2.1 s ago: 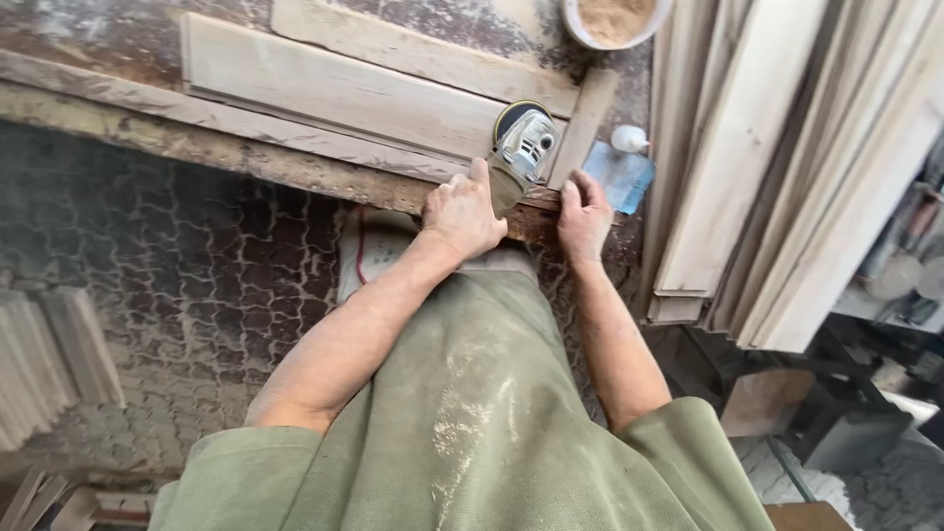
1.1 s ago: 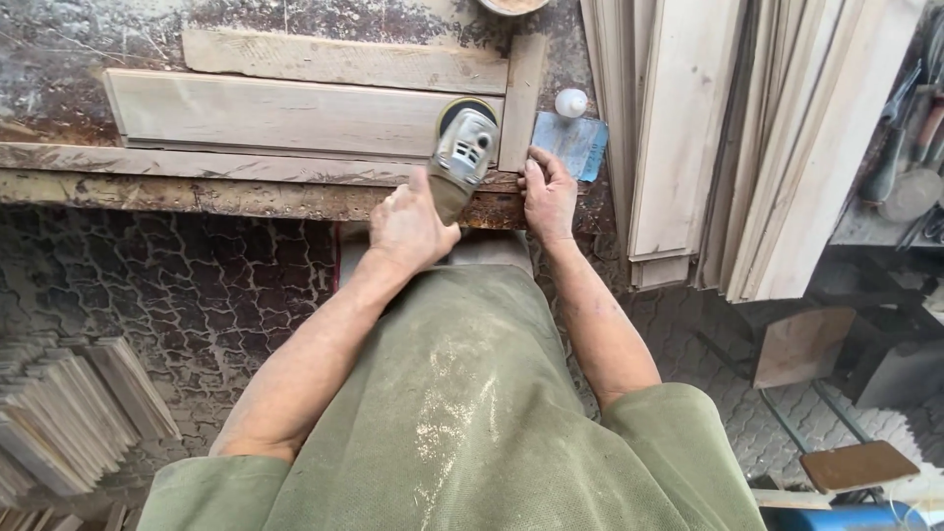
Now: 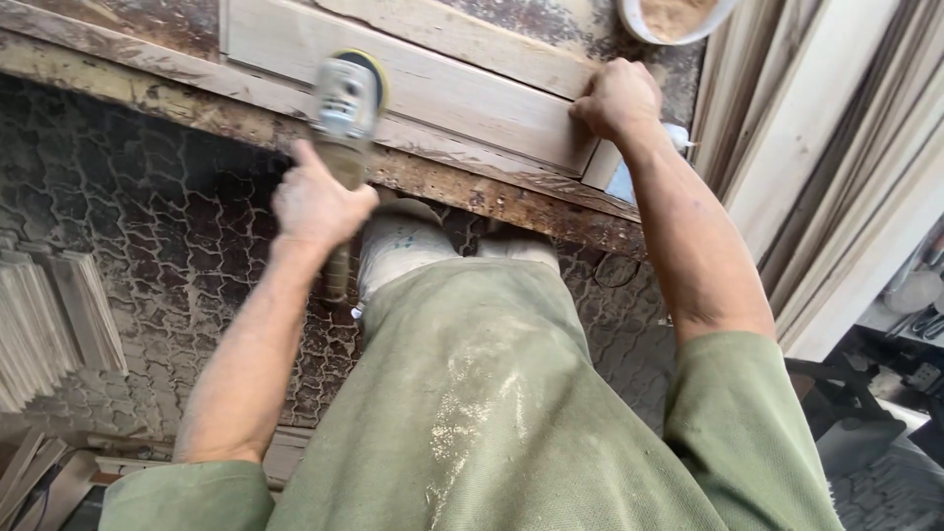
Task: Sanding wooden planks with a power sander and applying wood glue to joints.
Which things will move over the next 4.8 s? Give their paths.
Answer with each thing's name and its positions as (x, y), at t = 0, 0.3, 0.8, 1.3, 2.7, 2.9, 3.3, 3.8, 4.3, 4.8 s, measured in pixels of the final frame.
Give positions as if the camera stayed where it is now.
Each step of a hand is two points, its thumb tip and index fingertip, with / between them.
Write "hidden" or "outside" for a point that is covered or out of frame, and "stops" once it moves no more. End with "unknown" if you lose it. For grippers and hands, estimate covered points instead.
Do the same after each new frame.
power sander with yellow disc: (344, 150) (521, 189) (305, 152) (469, 183) (153, 280) (149, 291) (138, 314) (133, 325) (149, 239) (190, 259)
pale wooden plank: (410, 86) (410, 86) (410, 86) (410, 86) (436, 85) (484, 52) outside hidden hidden hidden
pale wooden plank with knot: (779, 111) (779, 111) (779, 111) (779, 111) (779, 111) (779, 111) (779, 111) (779, 111) (776, 91) (478, 147)
left hand: (352, 189)/(310, 156) (498, 218)/(471, 188) (319, 192)/(274, 158) (452, 218)/(427, 191) (162, 285)/(152, 260) (167, 297)/(153, 277) (155, 323)/(142, 303) (151, 322)/(182, 295) (170, 253)/(190, 225) (214, 274)/(208, 247)
right hand: (576, 110)/(590, 108) (573, 111)/(587, 101) (575, 104)/(588, 100) (575, 104)/(590, 98) (376, 52)/(410, 28) (472, 58)/(493, 45) outside (110, 200)/(112, 196) (670, 192)/(777, 168) (528, 204)/(541, 170)

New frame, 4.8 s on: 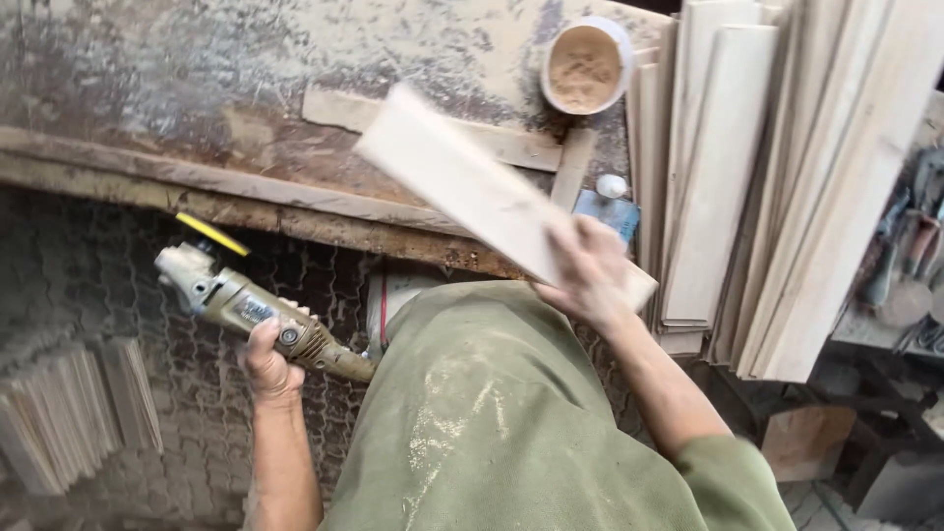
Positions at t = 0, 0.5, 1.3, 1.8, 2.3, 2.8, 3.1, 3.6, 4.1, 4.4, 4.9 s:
power sander with yellow disc: (254, 310) (269, 280) (329, 204) (353, 208) (535, 233) (206, 222) (40, 224) (52, 140) (141, 146) (184, 139) (178, 246)
pale wooden plank with knot: (501, 204) (412, 175) (427, 172) stops
small white glue bottle: (611, 187) (611, 187) (611, 187) (611, 187) (611, 187) (611, 187) (611, 187) (611, 187) (611, 187) (611, 187) (657, 186)
left hand: (273, 322)/(268, 300) (307, 300)/(278, 278) (351, 241)/(305, 210) (377, 240)/(327, 213) (523, 291)/(505, 252) (262, 250)/(211, 219) (121, 254)/(101, 226) (118, 152)/(183, 148) (246, 250)/(237, 255) (255, 268)/(238, 267) (375, 279)/(358, 256)
right hand: (546, 249)/(555, 221) (452, 222)/(455, 177) (491, 256)/(494, 231) (559, 267)/(576, 241) (577, 262)/(609, 230) (340, 316)/(333, 261) (220, 331)/(221, 267) (204, 281)/(217, 282) (231, 270)/(259, 255) (373, 265)/(387, 251) (639, 177)/(670, 164)

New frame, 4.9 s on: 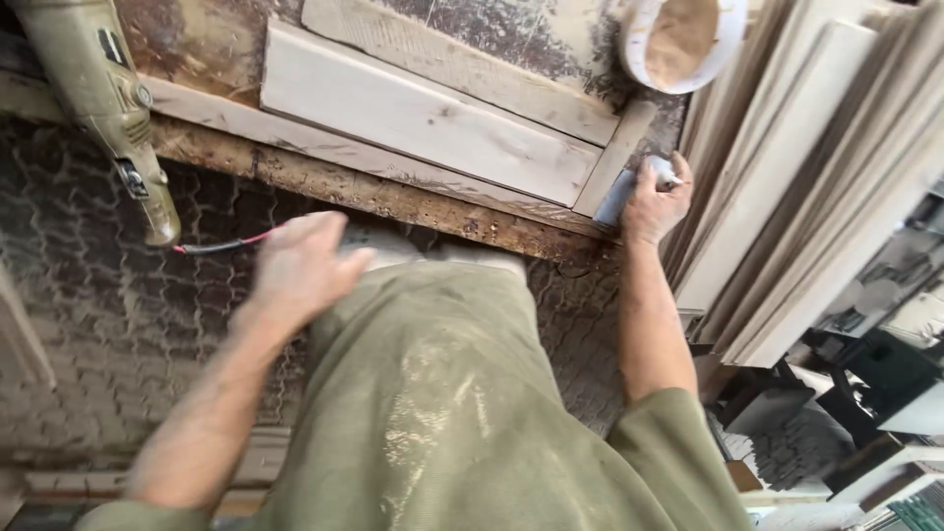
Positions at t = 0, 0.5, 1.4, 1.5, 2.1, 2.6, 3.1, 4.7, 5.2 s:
small white glue bottle: (661, 173) (534, 243) (427, 179) (429, 175) (421, 173) (412, 175) (348, 173) (297, 76) (307, 74)
blue sandpaper piece: (617, 199) (617, 199) (617, 199) (617, 199) (617, 199) (617, 199) (642, 193) (433, 112) (410, 99)
left hand: (363, 254)/(341, 227) (532, 259)/(519, 247) (435, 183)/(423, 194) (438, 181)/(425, 192) (431, 180)/(420, 186) (416, 181)/(413, 189) (365, 167)/(351, 188) (308, 56)/(286, 27) unknown
right hand: (643, 159)/(676, 151) (530, 261)/(537, 219) (679, 44)/(674, 43) (678, 44)/(671, 44) (625, 98)/(630, 102) (461, 137)/(465, 134) (605, 194)/(619, 163) (433, 149)/(409, 116) (419, 149)/(389, 115)

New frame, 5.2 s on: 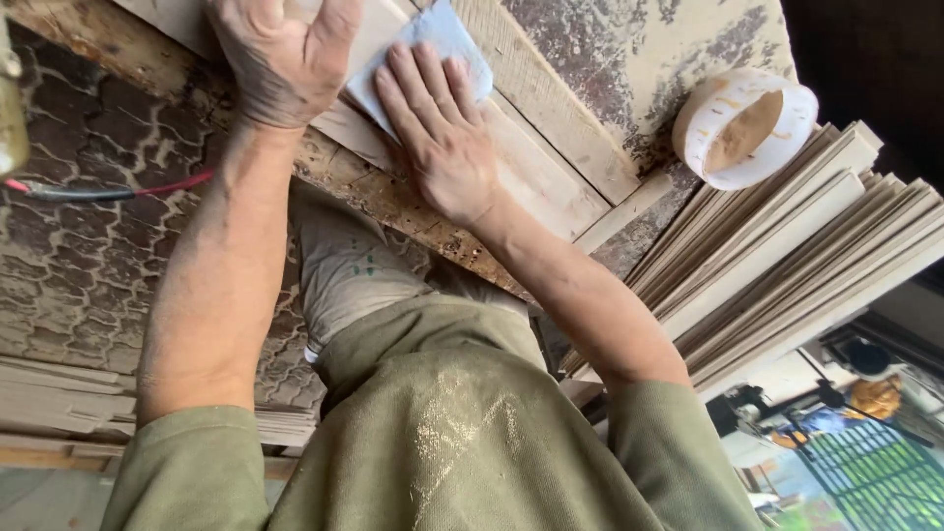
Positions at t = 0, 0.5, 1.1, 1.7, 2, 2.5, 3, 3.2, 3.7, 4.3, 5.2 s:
power sander with yellow disc: (9, 96) (9, 96) (9, 96) (9, 96) (9, 96) (9, 96) (9, 96) (9, 96) (9, 96) outside (160, 224)
small white glue bottle: (324, 18) (351, 30) (428, 172) (412, 186) (230, 75) (101, 78) (496, 273) (553, 295) (636, 218) (655, 211) (655, 211)
blue sandpaper piece: (420, 71) (445, 107) (553, 231) (552, 229) (546, 232) (337, 60) (614, 251) stops
right hand: (417, 140)/(393, 85) (431, 170)/(407, 110) (512, 266)/(529, 230) (515, 269)/(531, 230) (518, 259)/(543, 233) (332, 134)/(288, 84) (540, 303)/(593, 260) (535, 302)/(559, 264) (626, 215)/(673, 212) (462, 317)/(472, 283) (279, 316)/(293, 248)

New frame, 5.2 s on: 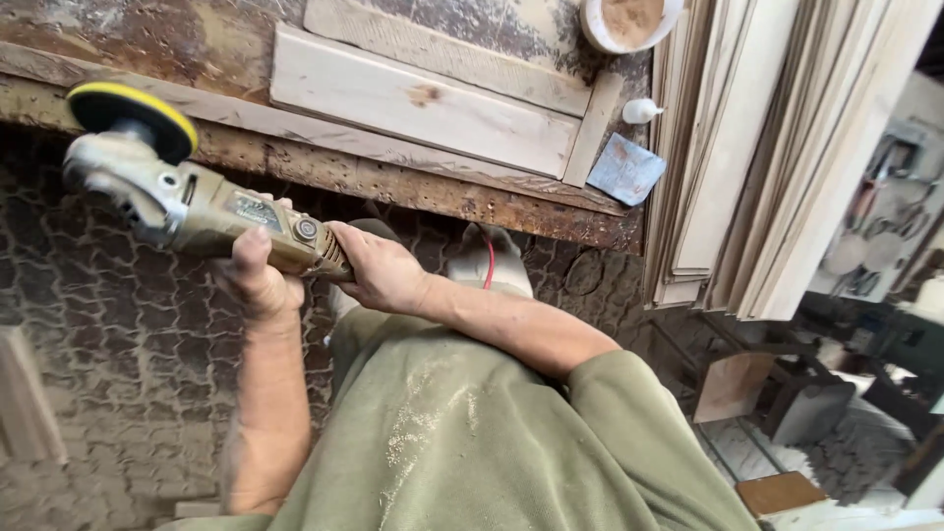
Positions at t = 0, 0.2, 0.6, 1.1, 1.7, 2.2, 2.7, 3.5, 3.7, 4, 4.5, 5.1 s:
power sander with yellow disc: (236, 218) (257, 241) (237, 220) (263, 170) (431, 155) (486, 164) (498, 165) (567, 181) (473, 155) (312, 159) (528, 197) (309, 178)
left hand: (261, 217)/(222, 193) (307, 234)/(246, 220) (283, 219)/(234, 193) (298, 206)/(244, 169) (436, 197)/(386, 159) (492, 209)/(448, 173) (497, 204)/(459, 167) (544, 218)/(521, 183) (469, 202)/(431, 160) (348, 188)/(290, 161) (510, 240)/(485, 204) (340, 211)/(286, 186)
right hand: (336, 285)/(324, 225) (363, 294)/(346, 230) (423, 304)/(402, 241) (504, 235)/(499, 218) (532, 201)/(546, 164) (568, 194)/(578, 174) (589, 193)/(597, 177) (595, 182)/(599, 166) (571, 164)/(582, 137) (587, 132)/(587, 109) (568, 124)/(569, 105) (542, 132)/(545, 125)

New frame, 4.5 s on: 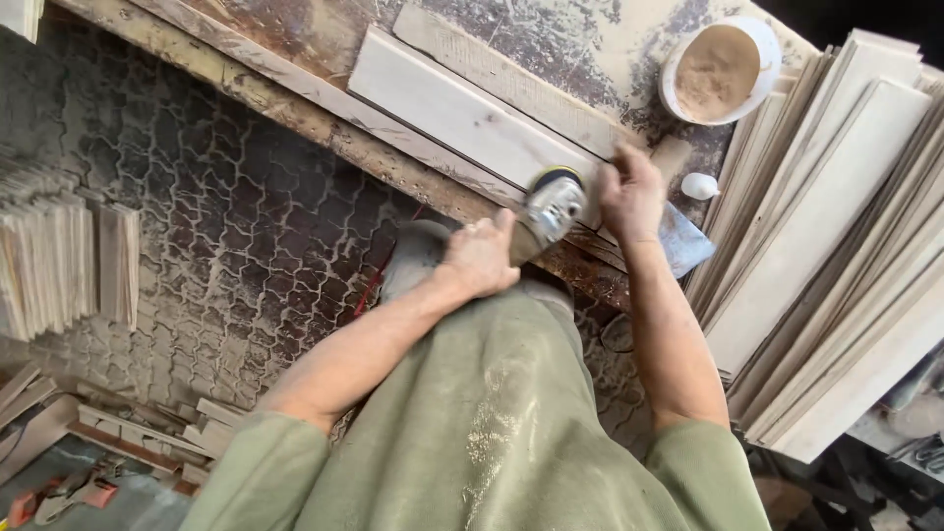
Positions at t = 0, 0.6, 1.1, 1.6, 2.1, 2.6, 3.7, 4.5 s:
power sander with yellow disc: (531, 232) (330, 163) (511, 232) (283, 159) (180, 296) (212, 292) (314, 291) (319, 240)
pale wooden plank with knot: (484, 127) (484, 127) (484, 127) (484, 127) (472, 126) (446, 5) hidden (403, 116)
left hand: (506, 267)/(493, 225) (351, 197)/(313, 163) (489, 271)/(478, 234) (307, 184)/(274, 160) (214, 311)/(159, 274) (236, 305)/(184, 273) (332, 303)/(307, 298) (335, 256)/(306, 248)
right hand: (602, 168)/(608, 149) (580, 168)/(585, 162) (577, 161)/(580, 158) (566, 145)/(570, 133) (346, 78)/(372, 51) outside unknown

